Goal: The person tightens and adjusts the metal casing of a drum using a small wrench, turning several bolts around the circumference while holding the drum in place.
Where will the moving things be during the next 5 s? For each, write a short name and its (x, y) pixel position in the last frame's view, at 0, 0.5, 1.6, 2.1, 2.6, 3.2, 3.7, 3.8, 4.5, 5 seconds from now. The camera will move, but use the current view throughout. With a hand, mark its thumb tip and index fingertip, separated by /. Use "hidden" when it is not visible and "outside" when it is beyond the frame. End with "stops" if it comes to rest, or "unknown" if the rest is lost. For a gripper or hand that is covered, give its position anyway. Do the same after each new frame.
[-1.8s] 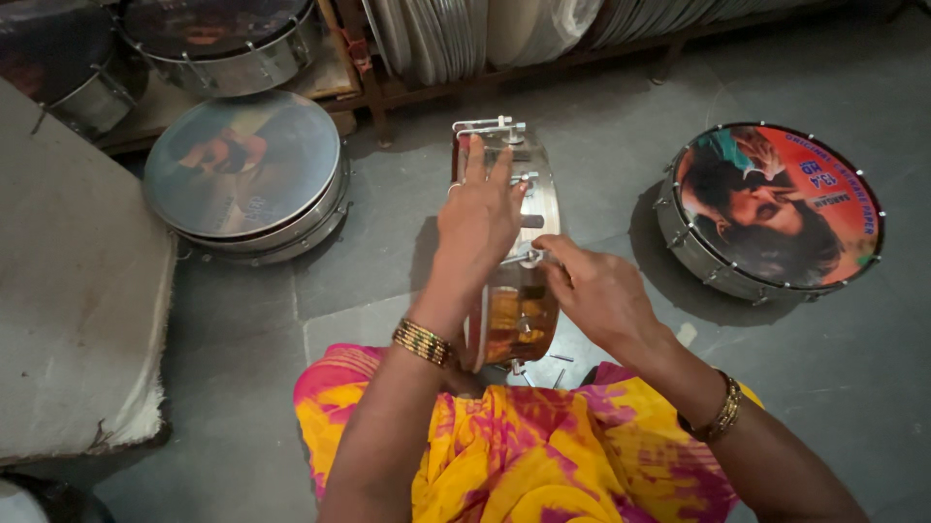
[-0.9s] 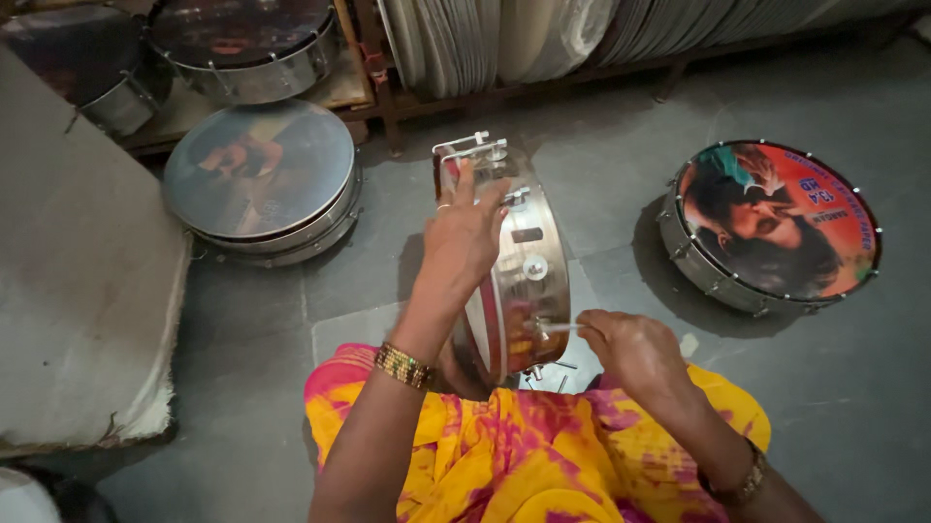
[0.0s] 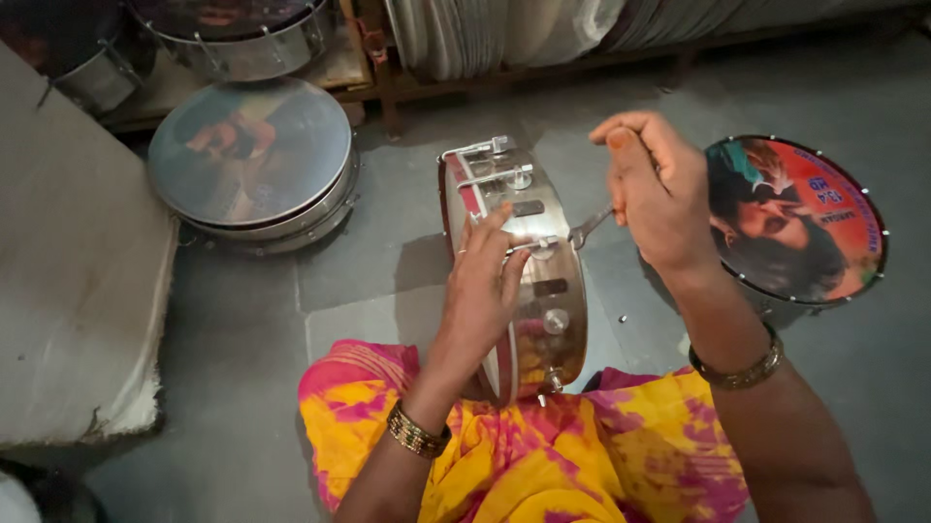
small metal wrench: (594, 224) (565, 210) (560, 274) (589, 234) (569, 230) (603, 277) (575, 235) (573, 235) (588, 251) (568, 239)
hooked silver tension bolt: (532, 245) (522, 243) (530, 248) (543, 262) (534, 258) stops
left hand: (524, 251)/(521, 239) (525, 253)/(523, 244) (525, 253)/(518, 245) (537, 268)/(535, 259) (529, 275)/(530, 263) (532, 266)/(527, 258) (536, 272)/(530, 262) stops
right hand: (615, 133)/(598, 142) (561, 124)/(550, 138) (542, 324)/(539, 316) (606, 164)/(602, 159) (542, 156)/(543, 164) (630, 286)/(650, 319) (562, 158)/(559, 164) (556, 157)/(556, 169) (605, 193)/(604, 199) (539, 160)/(542, 178)

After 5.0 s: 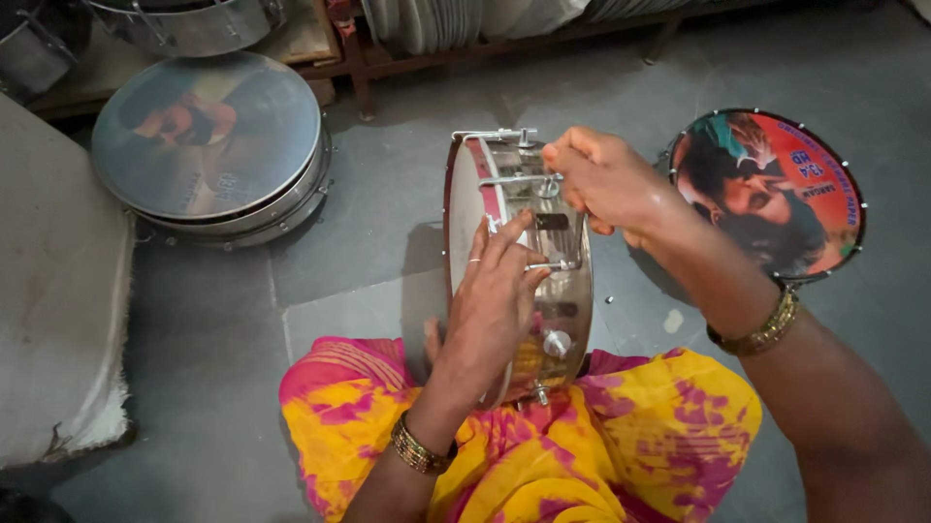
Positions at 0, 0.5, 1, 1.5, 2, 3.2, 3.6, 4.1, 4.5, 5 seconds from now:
steel drum with pink rim: (525, 272) (529, 283) (532, 275) (530, 287) (537, 279) (539, 279) (542, 275) (544, 286) (547, 287) (547, 275)
small metal wrench: (579, 235) (605, 299) (580, 241) (577, 301) (596, 243) (590, 251) (592, 240) (587, 273) (643, 273) (589, 242)
right hand: (548, 152)/(551, 171) (598, 348)/(609, 367) (561, 163)/(567, 178) (570, 367)/(563, 364) (594, 169)/(591, 178) (569, 155)/(571, 178) (569, 141)/(573, 161) (572, 282)/(586, 268) (672, 278)/(676, 269) (563, 154)/(568, 179)

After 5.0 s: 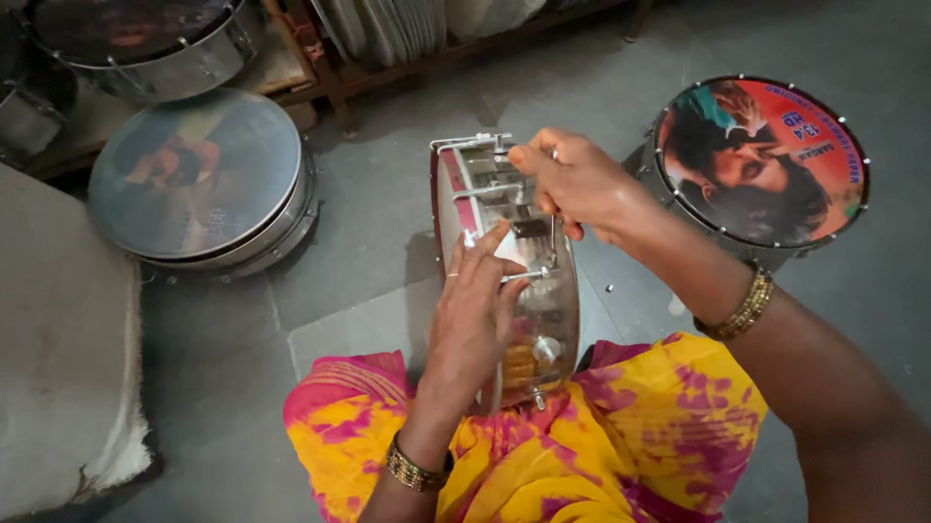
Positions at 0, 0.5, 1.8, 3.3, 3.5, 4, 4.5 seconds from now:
hooked silver tension bolt: (519, 276) (521, 283) (515, 274) (510, 274) (510, 270) (499, 284) (508, 283)
left hand: (524, 280)/(515, 270) (523, 289)/(516, 278) (515, 280)/(511, 270) (514, 280)/(497, 257) (510, 283)/(490, 244) (503, 291)/(449, 247) (504, 292)/(470, 265)
right hand: (513, 149)/(524, 173) (513, 161)/(526, 186) (534, 209)/(538, 213) (565, 307)/(554, 250) (573, 315)/(564, 263) (551, 292)/(546, 265) (556, 289)/(565, 263)

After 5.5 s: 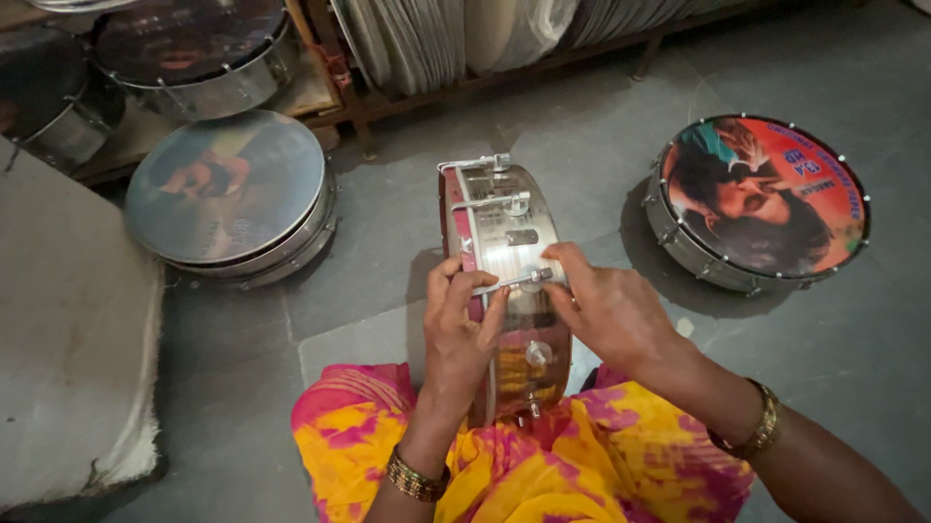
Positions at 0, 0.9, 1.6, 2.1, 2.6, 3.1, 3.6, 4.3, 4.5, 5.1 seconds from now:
steel drum with pink rim: (509, 289) (509, 289) (511, 286) (516, 292) (535, 293) (544, 274) (540, 271) (514, 277) (522, 276) (497, 270)
hooked silver tension bolt: (490, 200) (490, 200) (490, 200) (490, 200) (490, 200) (578, 167) (549, 157) (533, 282) (533, 282) (503, 272)
left hand: (502, 289)/(487, 277) (501, 290)/(488, 275) (504, 291)/(463, 245) (503, 292)/(461, 241) (514, 238)/(456, 176) (554, 163)/(544, 150) (529, 157)/(526, 158) (527, 233)/(502, 205) (537, 211)/(530, 179) (498, 193)/(464, 180)
right hand: (552, 290)/(556, 257) (546, 287)/(546, 256) (515, 287)/(505, 266) (608, 307)/(610, 306) (579, 344)/(578, 341) (570, 338)/(574, 347) (568, 324)/(566, 325) (580, 288)/(574, 264) (579, 279)/(574, 253) (615, 169)/(592, 167)

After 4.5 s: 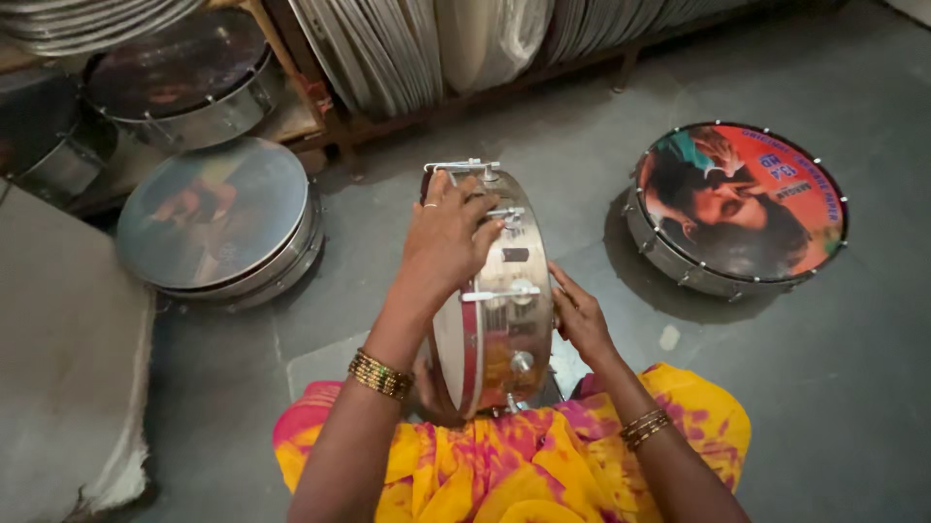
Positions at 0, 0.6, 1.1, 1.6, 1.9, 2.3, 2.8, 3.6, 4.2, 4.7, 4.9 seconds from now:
steel drum with pink rim: (495, 291) (463, 287) (452, 283) (455, 287) stops
small metal wrench: hidden (534, 257) (493, 259) (509, 298) (518, 319) (528, 265) (490, 269) (497, 308) (496, 265) (500, 295) (502, 306)
hooked silver tension bolt: (500, 295) (460, 288) (461, 290) (459, 292) (472, 293) (459, 300) (451, 294) (466, 298) (460, 292) (462, 293) (469, 292)
left hand: (500, 227)/(492, 196) (460, 212)/(427, 201) (455, 214)/(419, 196) (461, 213)/(428, 201) (460, 217)/(427, 204) (464, 220)/(429, 208) (460, 217)/(427, 203) stops
right hand: (554, 291)/(548, 266) (558, 184)/(540, 183) (477, 193)/(469, 201) (472, 250)/(470, 243) (515, 365)/(505, 366) (543, 284)/(543, 220) (466, 197)/(473, 214) (470, 355)/(495, 348) (486, 193)/(492, 214) (485, 294)/(497, 303) (490, 375)/(506, 359)

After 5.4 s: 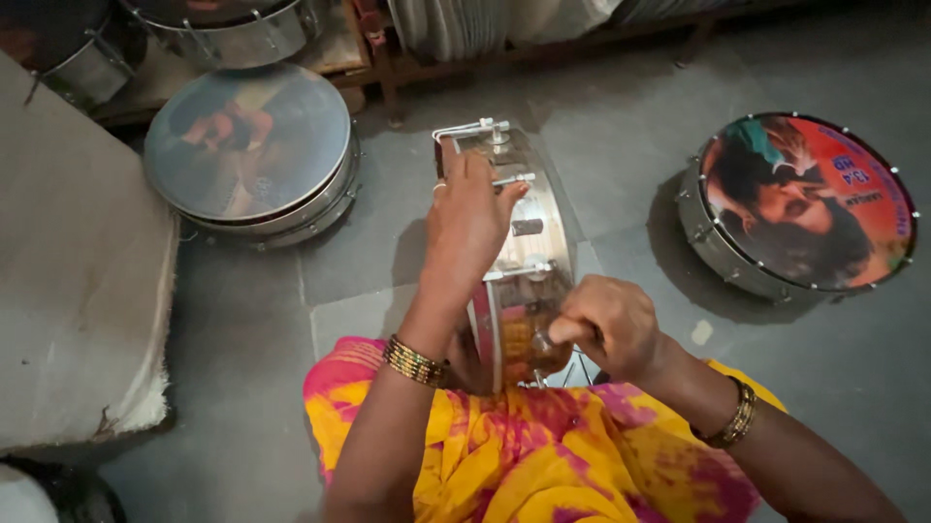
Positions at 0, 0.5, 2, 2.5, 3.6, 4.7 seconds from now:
small metal wrench: (564, 285) (579, 241) (574, 247) (564, 300) stops
left hand: (522, 187)/(486, 170) (527, 185)/(491, 165) (535, 194)/(503, 171) (538, 197)/(506, 176) (546, 199)/(514, 176) (543, 192)/(509, 166)
right hand: (549, 324)/(570, 316) (596, 170)/(598, 186) (566, 168)/(567, 184) (539, 357)/(537, 355) (537, 348)/(550, 339) (531, 365)/(545, 357)

